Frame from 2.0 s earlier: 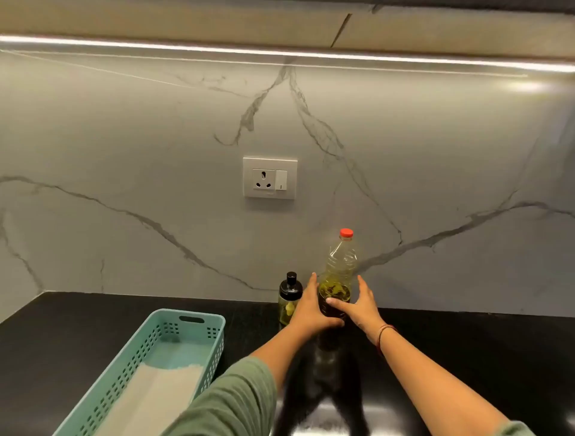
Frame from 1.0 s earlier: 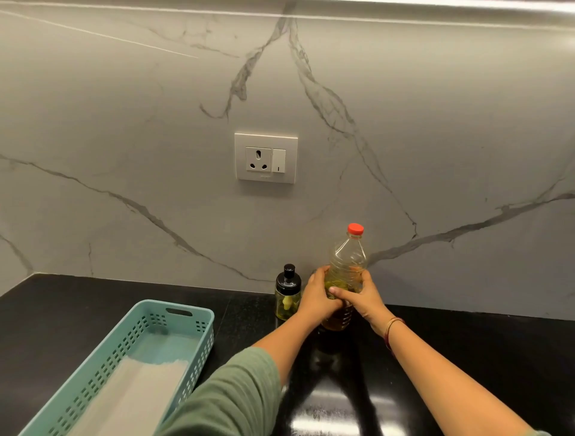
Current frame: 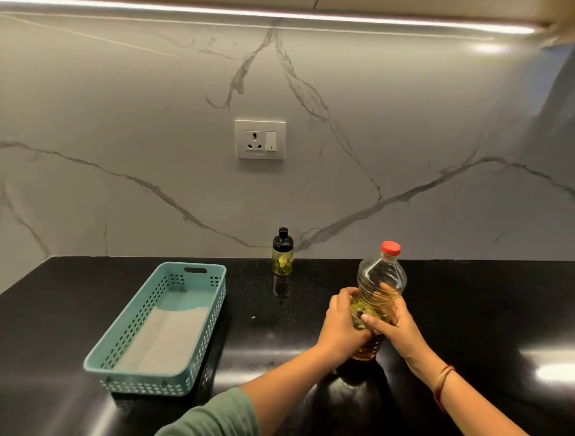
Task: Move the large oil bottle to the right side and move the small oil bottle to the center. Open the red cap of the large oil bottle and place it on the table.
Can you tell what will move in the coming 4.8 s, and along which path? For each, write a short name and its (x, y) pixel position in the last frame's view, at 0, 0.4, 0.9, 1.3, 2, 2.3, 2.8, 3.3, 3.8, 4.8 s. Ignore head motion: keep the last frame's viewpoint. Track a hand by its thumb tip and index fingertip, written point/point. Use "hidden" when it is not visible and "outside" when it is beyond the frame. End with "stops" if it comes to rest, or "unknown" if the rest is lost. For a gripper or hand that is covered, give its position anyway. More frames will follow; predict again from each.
large clear plastic oil bottle: (376, 303) (376, 306) (376, 306) (376, 306) (376, 306) (376, 306) (376, 306) (376, 306) (376, 306) (365, 316)
red bottle cap: (391, 247) (391, 249) (391, 249) (391, 249) (391, 249) (391, 249) (391, 249) (391, 249) (391, 249) (379, 251)
small glass oil bottle: (282, 261) (282, 261) (282, 261) (282, 261) (276, 260) (274, 270) (280, 309) (280, 334) (279, 340) (279, 340)
black pump head cover with pale stem: (283, 239) (283, 239) (283, 239) (283, 239) (282, 240) (280, 250) (284, 286) (283, 310) (280, 315) (280, 315)
left hand: (373, 328)/(360, 290) (364, 334)/(338, 291) (280, 276)/(260, 256) (277, 263)/(256, 245) (282, 264)/(273, 251) (280, 275)/(271, 260) (285, 315)/(275, 286) (289, 341)/(278, 307) (294, 295)/(292, 268) (399, 277)/(377, 267)
right hand: (362, 321)/(373, 290) (363, 340)/(399, 306) (277, 279)/(291, 260) (270, 250)/(299, 235) (272, 250)/(286, 234) (271, 261)/(284, 243) (272, 300)/(287, 274) (272, 327)/(288, 294) (316, 285)/(333, 263) (361, 261)/(376, 252)

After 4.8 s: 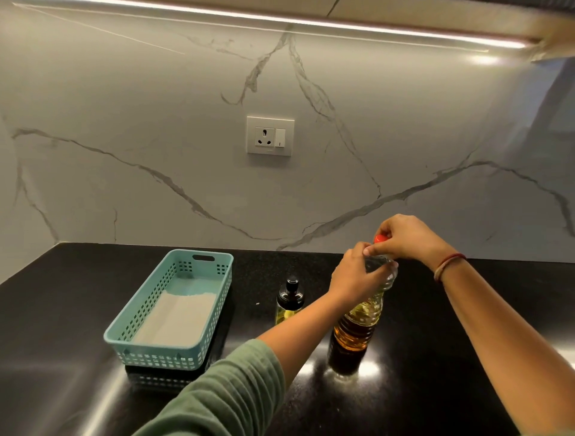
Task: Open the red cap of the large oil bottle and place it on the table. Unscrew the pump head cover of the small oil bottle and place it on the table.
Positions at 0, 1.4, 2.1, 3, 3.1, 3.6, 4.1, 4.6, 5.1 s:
large clear plastic oil bottle: (365, 301) (360, 306) (359, 302) (359, 302) (359, 301) (359, 302) (350, 295) stops
red bottle cap: (380, 239) (376, 245) (373, 244) (402, 279) (398, 302) (385, 343) (388, 345) hidden hidden
left hand: (398, 263)/(377, 255) (390, 267)/(368, 249) (390, 266)/(367, 250) (392, 268)/(367, 250) (390, 267)/(366, 249) (393, 267)/(368, 250) (375, 258)/(346, 236) (308, 322)/(271, 287) (310, 313)/(285, 289)
right hand: (364, 249)/(377, 241) (361, 239)/(376, 231) (373, 252)/(355, 237) (400, 290)/(396, 272) (394, 313)/(395, 297) (382, 350)/(387, 346) (368, 345)/(373, 341) (285, 291)/(287, 268) (283, 281)/(289, 274)

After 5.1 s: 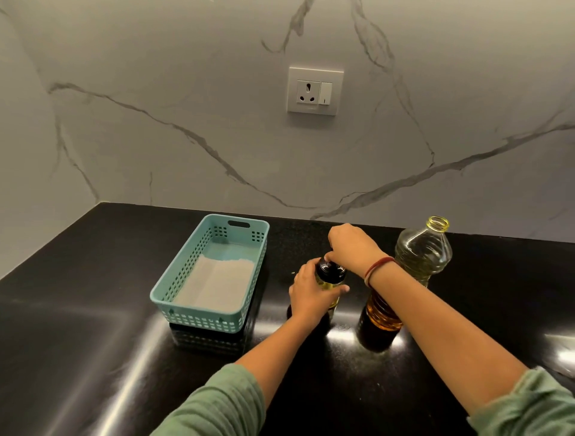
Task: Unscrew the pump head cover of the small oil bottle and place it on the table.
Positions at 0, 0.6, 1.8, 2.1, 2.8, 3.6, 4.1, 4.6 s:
black pump head cover with pale stem: (331, 268) (332, 269) (327, 271) (328, 270) (365, 258) (365, 275) (367, 270) (452, 286)
left hand: (352, 287)/(324, 261) (347, 287)/(327, 267) (342, 290)/(324, 269) (342, 293)/(326, 271) (341, 296)/(325, 276) stops
right hand: (326, 253)/(332, 246) (324, 254)/(333, 246) (325, 268)/(317, 252) (318, 262)/(326, 251) (354, 247)/(371, 247) (378, 285)/(361, 271) (368, 271)/(364, 251) (460, 280)/(451, 277)

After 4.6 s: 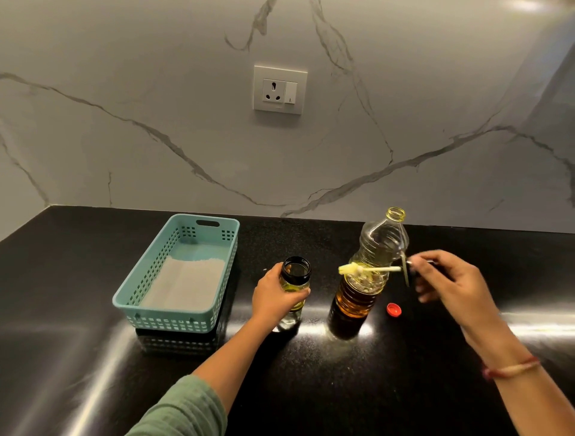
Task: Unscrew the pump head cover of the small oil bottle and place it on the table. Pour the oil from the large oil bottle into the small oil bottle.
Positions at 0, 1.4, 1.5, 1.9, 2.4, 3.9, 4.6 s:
black pump head cover with pale stem: (408, 269) (397, 324) stops
left hand: (311, 290)/(296, 269) (310, 292)/(296, 270) (310, 291)/(296, 270) (311, 293)/(296, 272) (310, 298)/(295, 278) (308, 301)/(292, 284) (306, 300)/(291, 283)
right hand: (415, 263)/(408, 261) (456, 296)/(451, 321) (464, 295)/(464, 319) (372, 278)/(403, 246) (357, 265)/(391, 227) (344, 283)/(337, 241) (346, 282)/(337, 240)

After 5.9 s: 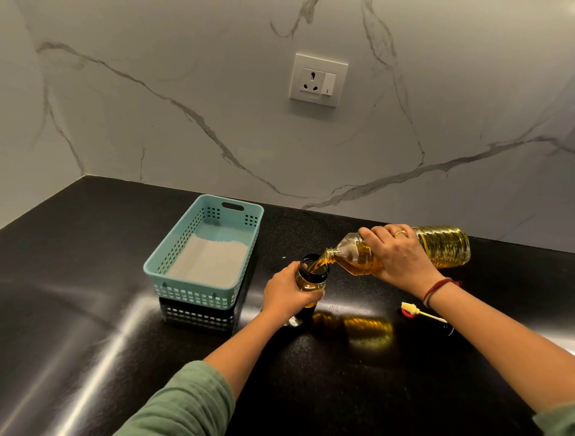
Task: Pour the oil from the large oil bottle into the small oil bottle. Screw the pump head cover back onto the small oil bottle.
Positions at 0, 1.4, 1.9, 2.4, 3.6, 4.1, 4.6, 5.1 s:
large clear plastic oil bottle: (399, 251) (391, 258) (381, 270) (383, 270) (409, 233) (410, 252) stops
black pump head cover with pale stem: (447, 324) (447, 324) (447, 324) (447, 324) (447, 324) (447, 324) (447, 324) (464, 320)
right hand: (370, 273)/(365, 231) (361, 278)/(359, 235) (357, 283)/(354, 237) (360, 287)/(356, 239) (388, 230)/(414, 199) (395, 243)/(427, 222) (421, 301)/(433, 275) (437, 341)/(436, 307)

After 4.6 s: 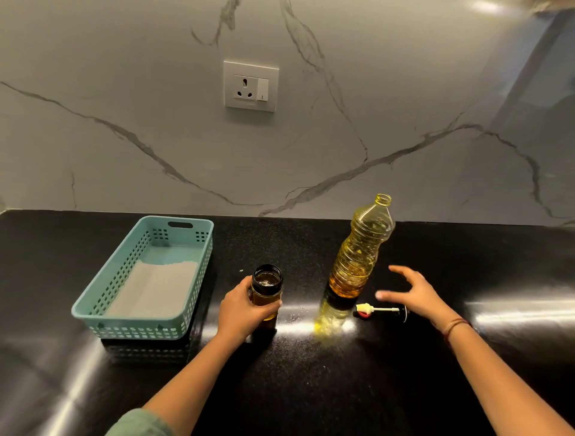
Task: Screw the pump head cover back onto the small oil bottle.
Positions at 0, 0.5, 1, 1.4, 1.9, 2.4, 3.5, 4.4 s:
black pump head cover with pale stem: (402, 311) (405, 313) (397, 313) (326, 284) (285, 264) (262, 276) stops
right hand: (376, 296)/(386, 267) (397, 332)/(391, 299) (386, 329)/(387, 303) (312, 294)/(313, 269) (287, 270)/(272, 243) (268, 285)/(253, 262) (270, 266)/(257, 255) (261, 268)/(262, 258)

